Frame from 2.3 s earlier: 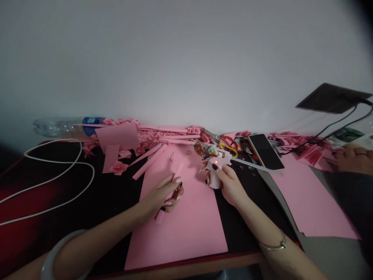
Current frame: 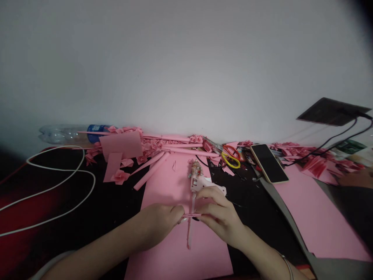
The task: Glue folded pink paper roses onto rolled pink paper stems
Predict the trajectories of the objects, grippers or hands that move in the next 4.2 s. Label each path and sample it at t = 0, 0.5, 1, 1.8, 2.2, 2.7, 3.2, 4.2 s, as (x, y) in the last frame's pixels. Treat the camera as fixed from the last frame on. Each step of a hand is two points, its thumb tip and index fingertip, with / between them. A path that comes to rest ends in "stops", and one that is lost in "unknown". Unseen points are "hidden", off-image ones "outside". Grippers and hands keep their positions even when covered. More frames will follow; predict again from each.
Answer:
rolled pink paper stem: (184, 215) (178, 198) (175, 200) (171, 202) (171, 201) stops
left hand: (178, 218)/(174, 224) (177, 201)/(176, 207) unknown
right hand: (198, 215)/(196, 215) (200, 205)/(204, 188) (208, 190)/(208, 178) (204, 193)/(206, 178) (203, 194)/(206, 179) (206, 198)/(206, 187) (205, 200)/(204, 203) (204, 200)/(206, 203)

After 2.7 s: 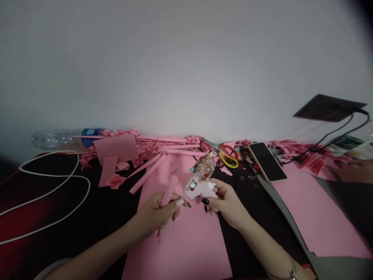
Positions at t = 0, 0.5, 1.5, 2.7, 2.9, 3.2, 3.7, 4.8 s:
white hot glue gun with glue stick: (200, 181) (199, 186) (198, 184) (215, 175) (217, 174) (219, 175) (222, 180) (218, 174)
rolled pink paper stem: (166, 202) (164, 202) (164, 202) (156, 198) (155, 193) (157, 185) (156, 175) (178, 192)
left hand: (183, 199)/(183, 210) (186, 200)/(172, 218) (186, 199)/(173, 218) (165, 178)/(169, 189) (162, 175)/(165, 184) (160, 174)/(156, 180) (154, 172)/(152, 173) (175, 188)/(177, 190)
right hand: (202, 200)/(203, 189) (201, 202)/(201, 205) (200, 202)/(203, 205) (213, 186)/(210, 182) (219, 184)/(210, 183) (222, 185)/(211, 185) (225, 187)/(211, 190) (203, 191)/(205, 188)

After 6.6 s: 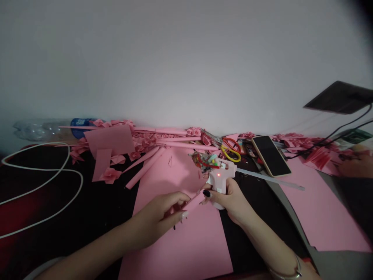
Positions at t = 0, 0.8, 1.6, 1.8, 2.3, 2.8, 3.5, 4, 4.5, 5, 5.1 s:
white hot glue gun with glue stick: (220, 171) (218, 171) (230, 167) (227, 173) (219, 182) (221, 188) (223, 189) stops
rolled pink paper stem: (188, 208) (188, 210) (181, 197) (177, 190) stops
left hand: (186, 215)/(193, 211) (186, 216)/(193, 202) (181, 200)/(180, 201) (178, 196)/(175, 197) (173, 196)/(176, 195) (174, 195)/(175, 196) (172, 195)/(175, 198) stops
right hand: (203, 194)/(203, 183) (202, 194)/(203, 184) (226, 175)/(217, 177) (227, 181)/(217, 188) (219, 190)/(216, 201) (216, 197)/(217, 205) (222, 194)/(224, 205) (221, 196)/(223, 208) (220, 200)/(220, 213) (221, 200)/(220, 214) (224, 200)/(225, 216)

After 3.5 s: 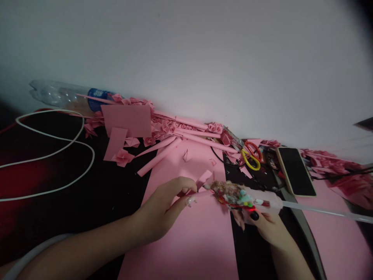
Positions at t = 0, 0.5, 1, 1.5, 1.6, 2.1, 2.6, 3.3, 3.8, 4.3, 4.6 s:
white hot glue gun with glue stick: (248, 201) (248, 201) (247, 199) (247, 199) (248, 200) (245, 198) stops
right hand: (250, 209)/(245, 219) (248, 211)/(243, 222) (246, 214)/(238, 226) (248, 216)/(239, 228) (251, 216)/(242, 231) (248, 210)/(244, 227) (247, 213)/(244, 229) (244, 211)/(243, 231) (239, 210)/(240, 223) (240, 210)/(236, 223) (239, 212)/(247, 228)

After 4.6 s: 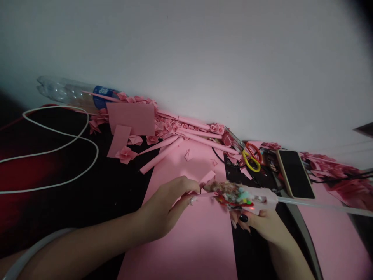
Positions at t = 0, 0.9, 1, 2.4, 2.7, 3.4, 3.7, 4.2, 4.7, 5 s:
white hot glue gun with glue stick: (245, 198) (244, 198) (245, 198) hidden (247, 198) (247, 198) (250, 197) (248, 179) (217, 176) (217, 177)
rolled pink paper stem: (197, 191) (197, 191) (197, 191) (196, 189) (197, 191) (196, 193) (193, 189) (182, 193) (178, 196) (181, 197)
left hand: (190, 194)/(196, 200) (190, 195)/(195, 201) (190, 194)/(195, 200) (190, 193)/(191, 198) (191, 196)/(193, 200) (191, 198)/(192, 199) (193, 197)/(199, 181) (194, 187)/(195, 189) (196, 180)/(188, 196) (194, 179)/(188, 200)

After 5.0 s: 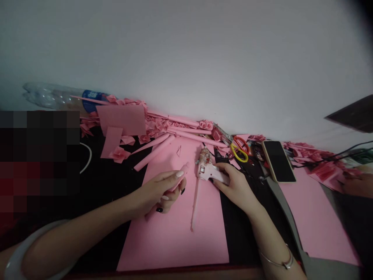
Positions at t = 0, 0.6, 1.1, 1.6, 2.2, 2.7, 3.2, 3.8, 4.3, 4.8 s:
white hot glue gun with glue stick: (208, 169) (208, 168) (208, 168) (217, 159) (222, 167) (218, 174) (216, 174) (214, 176) stops
rolled pink paper stem: (172, 187) (168, 191) (162, 195) (158, 194) (169, 182) stops
left hand: (184, 170)/(179, 190) (186, 173)/(181, 188) (186, 175)/(177, 182) (180, 169)/(176, 173) (194, 205)/(186, 215) (190, 197)/(182, 213) stops
right hand: (215, 179)/(213, 167) (215, 179)/(214, 166) (213, 179)/(213, 166) (220, 173)/(223, 161) (216, 181)/(228, 164) (221, 190)/(217, 183) (217, 189)/(215, 183) stops

